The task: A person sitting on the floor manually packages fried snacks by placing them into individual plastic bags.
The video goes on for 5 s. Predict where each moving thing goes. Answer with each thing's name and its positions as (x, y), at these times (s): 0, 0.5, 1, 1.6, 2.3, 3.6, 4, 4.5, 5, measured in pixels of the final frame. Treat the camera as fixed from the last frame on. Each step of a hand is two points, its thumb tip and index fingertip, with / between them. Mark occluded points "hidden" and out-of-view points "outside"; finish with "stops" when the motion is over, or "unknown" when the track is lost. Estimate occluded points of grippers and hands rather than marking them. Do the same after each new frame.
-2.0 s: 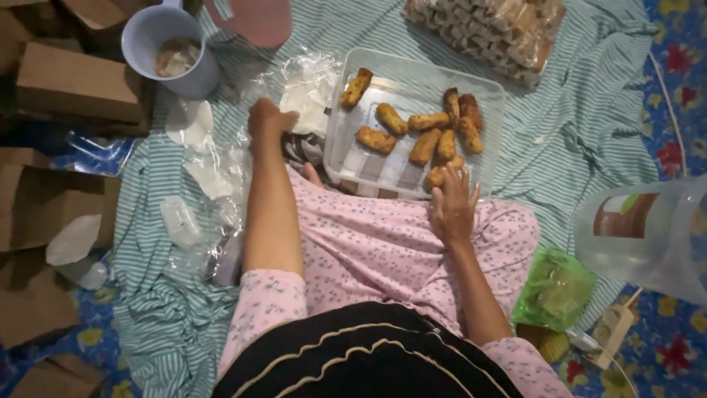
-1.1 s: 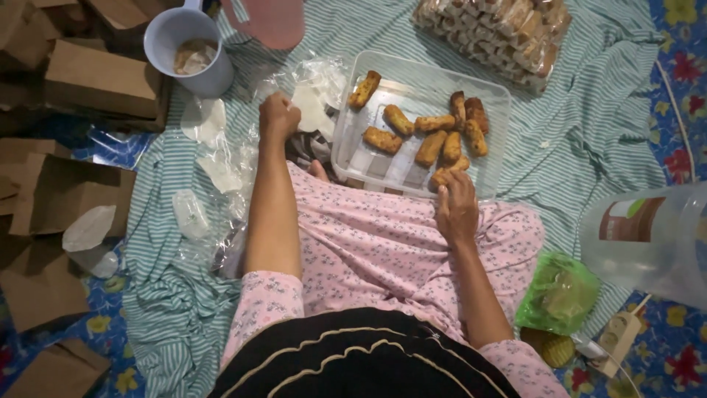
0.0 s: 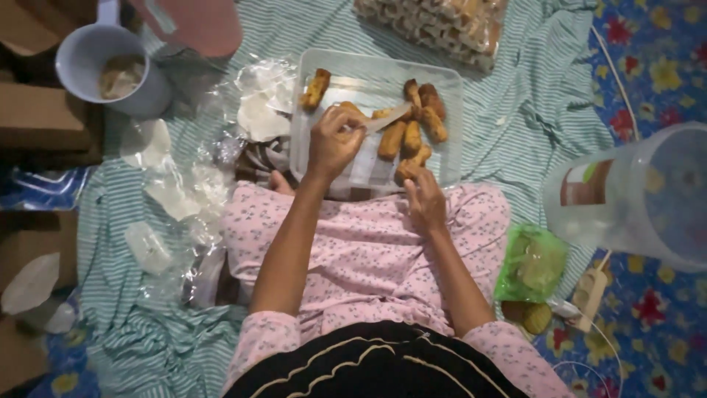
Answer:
golden fried snack roll: (338, 138) (338, 138) (338, 138) (338, 138) (338, 138) (338, 138) (338, 138) (332, 145) (340, 155)
white oval paper liner: (386, 119) (406, 149) (398, 154) (397, 160) (398, 144) (358, 183) stops
left hand: (364, 126)/(362, 125) (394, 153)/(393, 156) (385, 154)/(379, 137) (380, 150)/(377, 142) (372, 140)/(369, 132) (324, 157)/(321, 151) (324, 140)/(320, 133) (325, 141)/(321, 127) (345, 149)/(335, 138)
right hand: (406, 181)/(404, 172) (430, 157)/(423, 148) (425, 157)/(421, 149) (423, 156)/(428, 149) (419, 151)/(429, 139) (452, 165)/(451, 155) (417, 152)/(413, 144) (368, 151)/(371, 140) (372, 147)/(375, 143)

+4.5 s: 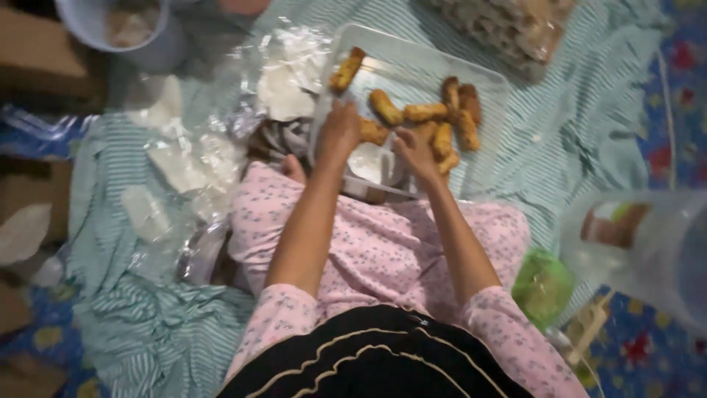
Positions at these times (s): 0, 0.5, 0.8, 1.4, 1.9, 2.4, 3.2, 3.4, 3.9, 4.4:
golden fried snack roll: (370, 132) (376, 141) (376, 144) (370, 146) (372, 140) (403, 153) (392, 172) (391, 171) (390, 169) (396, 170)
left hand: (352, 124)/(350, 108) (370, 136)/(361, 122) (371, 133)/(363, 121) (368, 131)/(362, 120) (384, 141)/(367, 115) (390, 156)/(390, 140) (374, 168)/(372, 155) (374, 167)/(371, 154) (372, 158)/(377, 147) (380, 167)/(387, 158)
right hand: (393, 141)/(397, 130) (398, 138)/(400, 134) (392, 137)/(395, 133) (390, 147)/(387, 135) (393, 128)/(398, 126) (424, 152)/(427, 145) (407, 170)/(413, 166) (406, 169)/(409, 165) (408, 165)/(408, 165) (418, 152)/(408, 162)

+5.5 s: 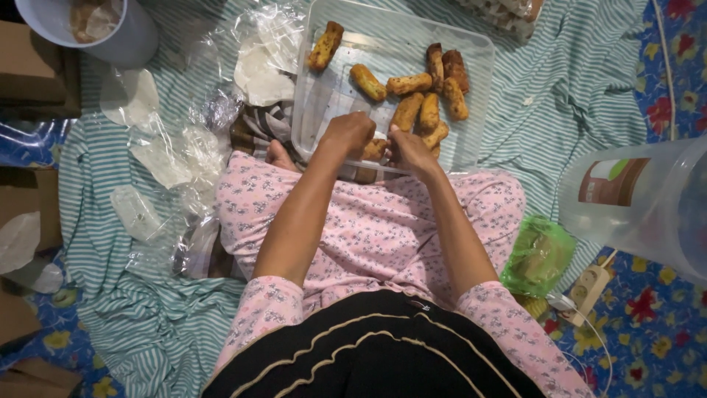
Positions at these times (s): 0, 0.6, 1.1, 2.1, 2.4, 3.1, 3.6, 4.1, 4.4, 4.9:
golden fried snack roll: (374, 149) (360, 155) stops
white oval paper liner: hidden (261, 85) (261, 85) (261, 80) (269, 71) (373, 123) (409, 146) (413, 148) (403, 157) (386, 115)
left hand: (360, 147)/(366, 142) (369, 137)/(365, 114) (349, 97)/(345, 90) (265, 93)/(253, 86) (268, 82)/(256, 67) (358, 114)/(349, 95) (390, 154)/(388, 155) (392, 148)/(392, 112) (383, 131)/(385, 130) (368, 118)/(364, 111)
right hand: (393, 127)/(386, 138) (395, 138)/(394, 130) (379, 160)/(379, 143) (396, 181)/(402, 163) (397, 181)/(401, 164) (396, 178)/(402, 160) (438, 146)/(407, 134) (429, 133)/(414, 123) (417, 142)/(407, 128) (416, 156)/(408, 142)

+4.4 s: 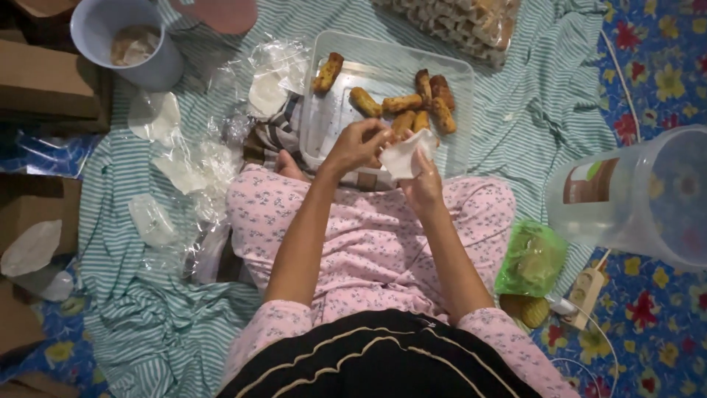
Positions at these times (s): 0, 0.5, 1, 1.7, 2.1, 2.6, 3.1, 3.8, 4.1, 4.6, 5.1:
white oval paper liner: (407, 156) (391, 119) (243, 71) (203, 135) stops
small clear plastic bag: hidden hidden hidden hidden (273, 60) (285, 49) (274, 31) (311, 51) (397, 155) (394, 165) (396, 174)
left hand: (388, 133)/(390, 133) (374, 122)/(371, 117) (262, 94)/(257, 100) (205, 75)/(194, 72) (239, 61)/(236, 62) (266, 50)/(266, 48) (260, 46)/(231, 32) (268, 43)/(266, 44) (381, 121)/(380, 115) (398, 150)/(395, 138) (392, 145)/(389, 142)
right hand: (419, 143)/(410, 131) (418, 158)/(411, 146) (434, 173)/(416, 158) (434, 172)/(417, 156) (439, 174)/(419, 156) (437, 176)/(417, 157) (434, 175)/(417, 158) (433, 173)/(417, 156) (442, 169)/(416, 152) (410, 175)/(409, 170) (410, 171)/(410, 157)

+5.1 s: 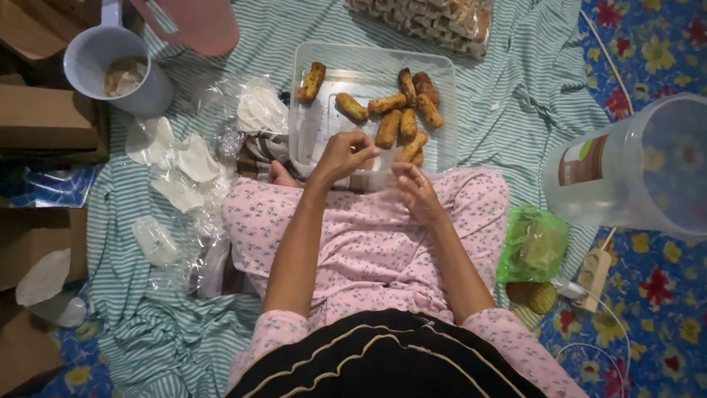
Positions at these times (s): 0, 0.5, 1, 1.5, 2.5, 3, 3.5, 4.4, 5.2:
small clear plastic bag: (383, 182) (388, 169) (404, 126) (416, 128) (402, 152) (399, 147) (403, 150) (419, 147) (403, 141)
left hand: (375, 154)/(373, 151) (382, 151)/(376, 150) (377, 134)/(374, 125) (376, 142)/(373, 131) (379, 156)/(374, 136) (374, 151)/(374, 134) (378, 147)/(376, 141) (376, 147)/(375, 142) (376, 141)/(375, 142)
right hand: (396, 178)/(396, 164) (407, 150)/(408, 148) (417, 143)/(418, 135) (434, 130)/(437, 122) (420, 146)/(414, 144) (424, 154)/(417, 151) (424, 149)/(416, 144) (413, 140)/(404, 131) (402, 144)/(404, 146)

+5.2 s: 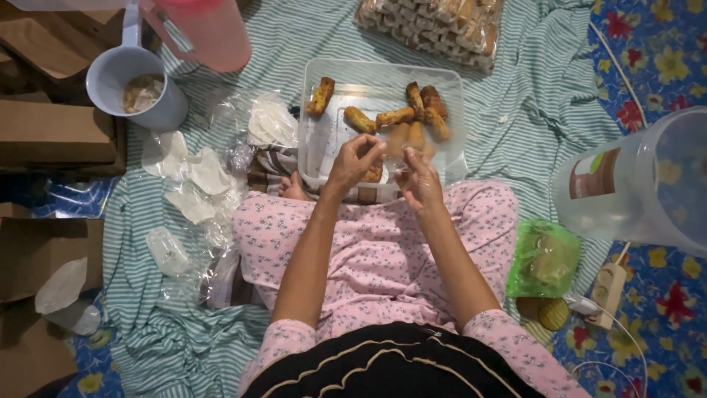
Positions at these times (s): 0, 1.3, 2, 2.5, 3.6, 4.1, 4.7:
small clear plastic bag: (412, 146) (413, 161) (417, 157) (425, 142) (426, 154) (423, 157) (424, 160)
left hand: (385, 146)/(384, 147) (382, 157)/(386, 143) (398, 160)/(395, 169) (396, 167)/(402, 157) (389, 167)/(401, 158) (391, 171)/(399, 160) (392, 175)/(399, 153)
right hand: (410, 149)/(413, 150) (409, 163)/(411, 160) (452, 143)/(415, 145) (438, 150)/(435, 127) (469, 152)/(472, 135) (458, 155)/(458, 139) (479, 162)/(457, 145)

